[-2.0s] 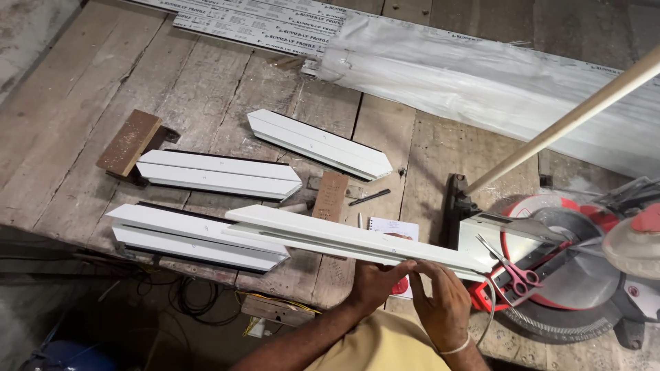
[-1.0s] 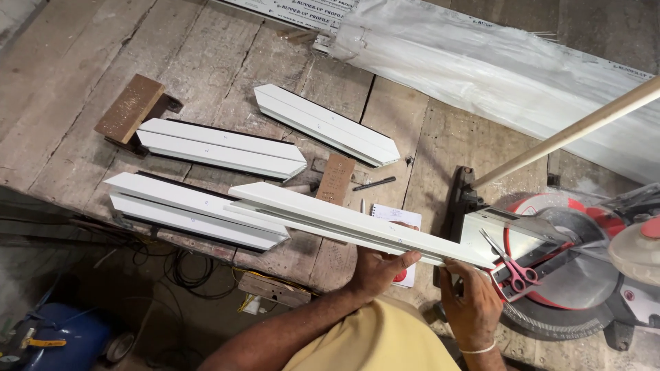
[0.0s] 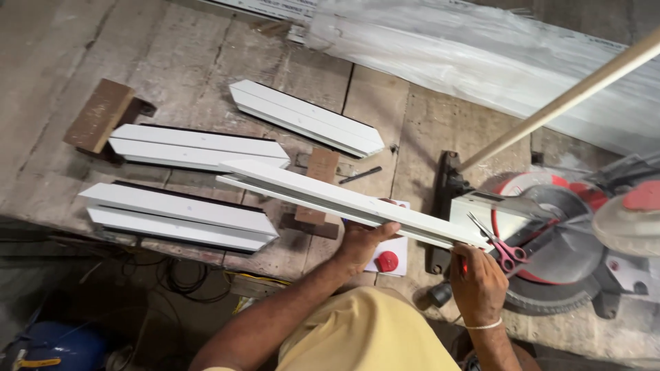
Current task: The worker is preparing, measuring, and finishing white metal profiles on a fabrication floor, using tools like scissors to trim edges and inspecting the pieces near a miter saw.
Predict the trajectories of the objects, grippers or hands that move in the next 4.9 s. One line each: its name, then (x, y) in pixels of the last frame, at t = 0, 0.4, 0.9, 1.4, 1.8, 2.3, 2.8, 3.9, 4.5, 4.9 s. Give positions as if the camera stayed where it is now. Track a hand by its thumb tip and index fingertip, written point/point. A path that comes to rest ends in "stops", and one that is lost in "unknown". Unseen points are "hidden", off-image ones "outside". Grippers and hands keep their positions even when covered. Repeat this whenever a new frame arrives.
white mitered profile: (353, 206) (355, 207) (354, 186) (329, 187) (351, 190) (333, 183) (344, 189) stops
pink-handled scissors: (500, 247) (500, 247) (500, 247) (495, 245) (490, 254) (484, 284) (453, 263) (409, 280) (396, 245) (377, 245)
long thin grey seal strip: (476, 249) (474, 253) (463, 246) (455, 242) (469, 267) (456, 241) (467, 252) hidden outside (648, 331)
left hand: (396, 226)/(394, 206) (399, 231)/(397, 211) (386, 202)/(384, 185) (357, 203)/(360, 198) (372, 200)/(375, 200) (371, 200)/(371, 196) (375, 205)/(376, 203) (408, 277)/(405, 266) (406, 260)/(411, 239) (487, 345)/(497, 309)
right hand: (452, 250)/(458, 250) (445, 254)/(451, 253) (435, 234)/(437, 220) (496, 255)/(503, 245) (501, 267)/(504, 255) (476, 296)/(472, 283) (451, 275)/(446, 271) (425, 292)/(426, 276) outside (554, 347)/(524, 337)

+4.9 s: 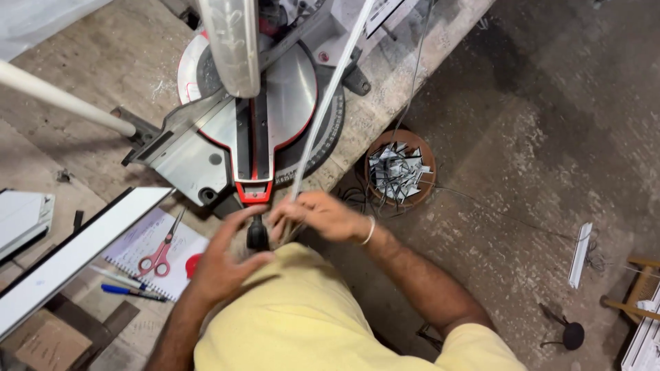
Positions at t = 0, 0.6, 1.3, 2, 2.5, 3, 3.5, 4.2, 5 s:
white mitered profile: (68, 258) (68, 258) (68, 258) (68, 258) (68, 258) (53, 289) (12, 317) outside outside
long thin grey seal strip: (322, 113) (327, 122) (300, 245) (210, 234) (185, 305) (237, 204) (90, 248) (61, 255) outside
left hand: (268, 249)/(252, 212) (201, 306)/(197, 297) (187, 309)/(181, 306) (100, 357)/(109, 349) (178, 321)/(181, 307) (99, 277)/(65, 249) (8, 346)/(25, 296) (6, 338)/(27, 299) outside
right hand: (286, 207)/(273, 219) (310, 209)/(330, 178) (224, 261)/(210, 245) (304, 163)/(307, 161) (184, 311)/(173, 293) (230, 230)/(220, 213) (41, 303)/(41, 289) (20, 316)/(25, 308) outside

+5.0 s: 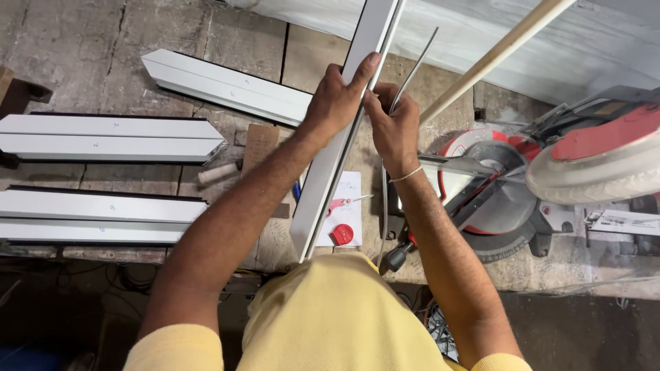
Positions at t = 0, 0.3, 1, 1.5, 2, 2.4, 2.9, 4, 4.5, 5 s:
white mitered profile: (345, 108) (344, 107) (268, 49) (233, 70) stops
white mitered profile: (93, 207) (93, 207) (93, 207) (93, 207) (93, 207) (80, 189) (53, 177) (309, 174) (324, 178) (324, 178)
long thin grey seal strip: (409, 77) (398, 71) (427, 215) (410, 221) (389, 199) (385, 201) (392, 216) (431, 242) (416, 249) (416, 262)
left hand: (374, 64)/(348, 83) (368, 67)/(343, 86) (289, 83)/(309, 50) (253, 83)/(268, 72) (135, 162)/(115, 170) (105, 171)/(60, 205) (79, 200)/(100, 165) (335, 181)/(343, 185) (416, 252)/(418, 250) (409, 269)/(412, 263)
right hand: (368, 94)/(367, 93) (365, 91)/(365, 97) (392, 225)/(392, 216) (387, 233)/(387, 228) (393, 219)/(384, 214) (383, 222)/(376, 217) (384, 228)/(376, 216) (422, 243)/(416, 242) (411, 264)/(418, 244) (420, 263)/(408, 256)

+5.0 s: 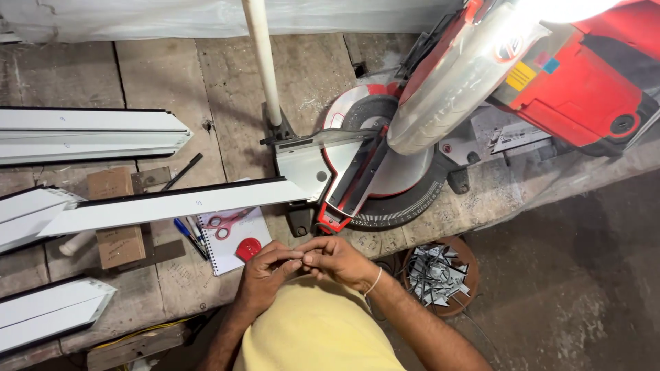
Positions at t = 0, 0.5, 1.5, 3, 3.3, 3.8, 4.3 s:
white mitered profile: (177, 204) (182, 201) (180, 200) (158, 193) (127, 143) outside outside
long thin grey seal strip: (305, 255) (321, 196) (315, 188) (296, 196) (289, 262) (168, 229) (189, 237)
left hand: (298, 265)/(301, 258) (250, 204)/(250, 201) (250, 189)/(251, 191) (243, 214)/(240, 213) (193, 217)/(188, 194) (43, 221)/(62, 215) (26, 250)/(19, 236)
right hand: (308, 255)/(298, 252) (331, 197)/(332, 193) (320, 188)/(317, 186) (296, 208)/(287, 192) (228, 182)/(219, 200) (192, 251)/(185, 232) (201, 251)/(195, 235)

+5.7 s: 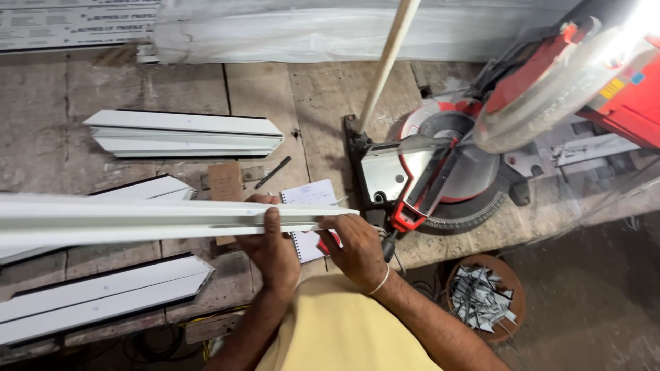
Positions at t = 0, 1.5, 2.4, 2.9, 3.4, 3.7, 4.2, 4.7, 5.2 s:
white mitered profile: (180, 220) (166, 238) (262, 206) (256, 202) (270, 198) (270, 198) (277, 195) (278, 196) (259, 208)
pink-handled scissors: hidden hidden hidden hidden (381, 233) (401, 231) (398, 224) (394, 220) (399, 244)
long thin grey seal strip: (304, 224) (330, 216) (375, 185) (380, 203) (393, 195) (393, 195) (390, 197) hidden hidden
left hand: (272, 210)/(259, 202) (284, 218)/(275, 198) (298, 203)/(299, 192) (312, 232)/(306, 214) (377, 239)/(380, 233) (400, 239)/(403, 231) (358, 198)/(357, 195) (358, 200)/(360, 198) (343, 205)/(345, 203)
right hand: (321, 233)/(323, 224) (320, 229)/(323, 226) (342, 228)/(341, 220) (328, 239)/(330, 232) (379, 253)/(379, 240) (391, 257)/(388, 241) (397, 247)/(392, 239) (396, 238)/(388, 231) (394, 258)/(393, 249)

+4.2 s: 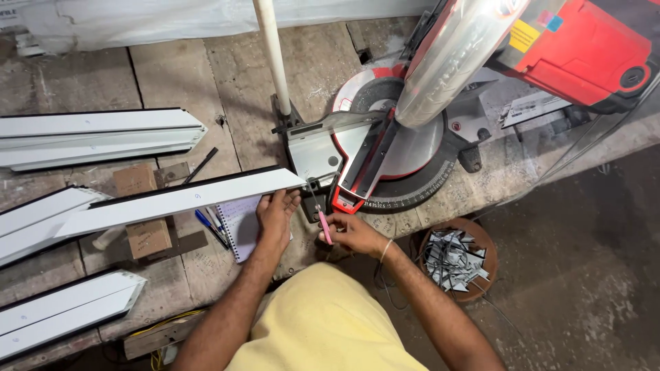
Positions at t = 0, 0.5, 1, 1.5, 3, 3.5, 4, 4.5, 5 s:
white mitered profile: (184, 199) (179, 202) (169, 215) (173, 203) (33, 135) (211, 198) stops
pink-handled scissors: (321, 214) (314, 211) (318, 238) (256, 227) (267, 233) stops
long thin grey seal strip: (322, 181) hidden hidden hidden hidden (353, 170) (291, 247) (346, 270) (319, 244)
left hand: (283, 188)/(284, 185) (278, 193)/(283, 189) (269, 197)/(273, 194) (205, 221)/(208, 218) (148, 214)/(107, 199) (198, 223)/(201, 183) (266, 250)/(260, 227) (303, 263)/(311, 275) (315, 245)/(319, 242)
right hand: (322, 239)/(321, 229) (320, 229)/(314, 221) (317, 251)/(319, 241) (275, 233)/(278, 227) (174, 255)/(164, 213) (349, 163)/(363, 163) (298, 260)/(291, 244) (380, 231)/(380, 229) (324, 247)/(325, 241)

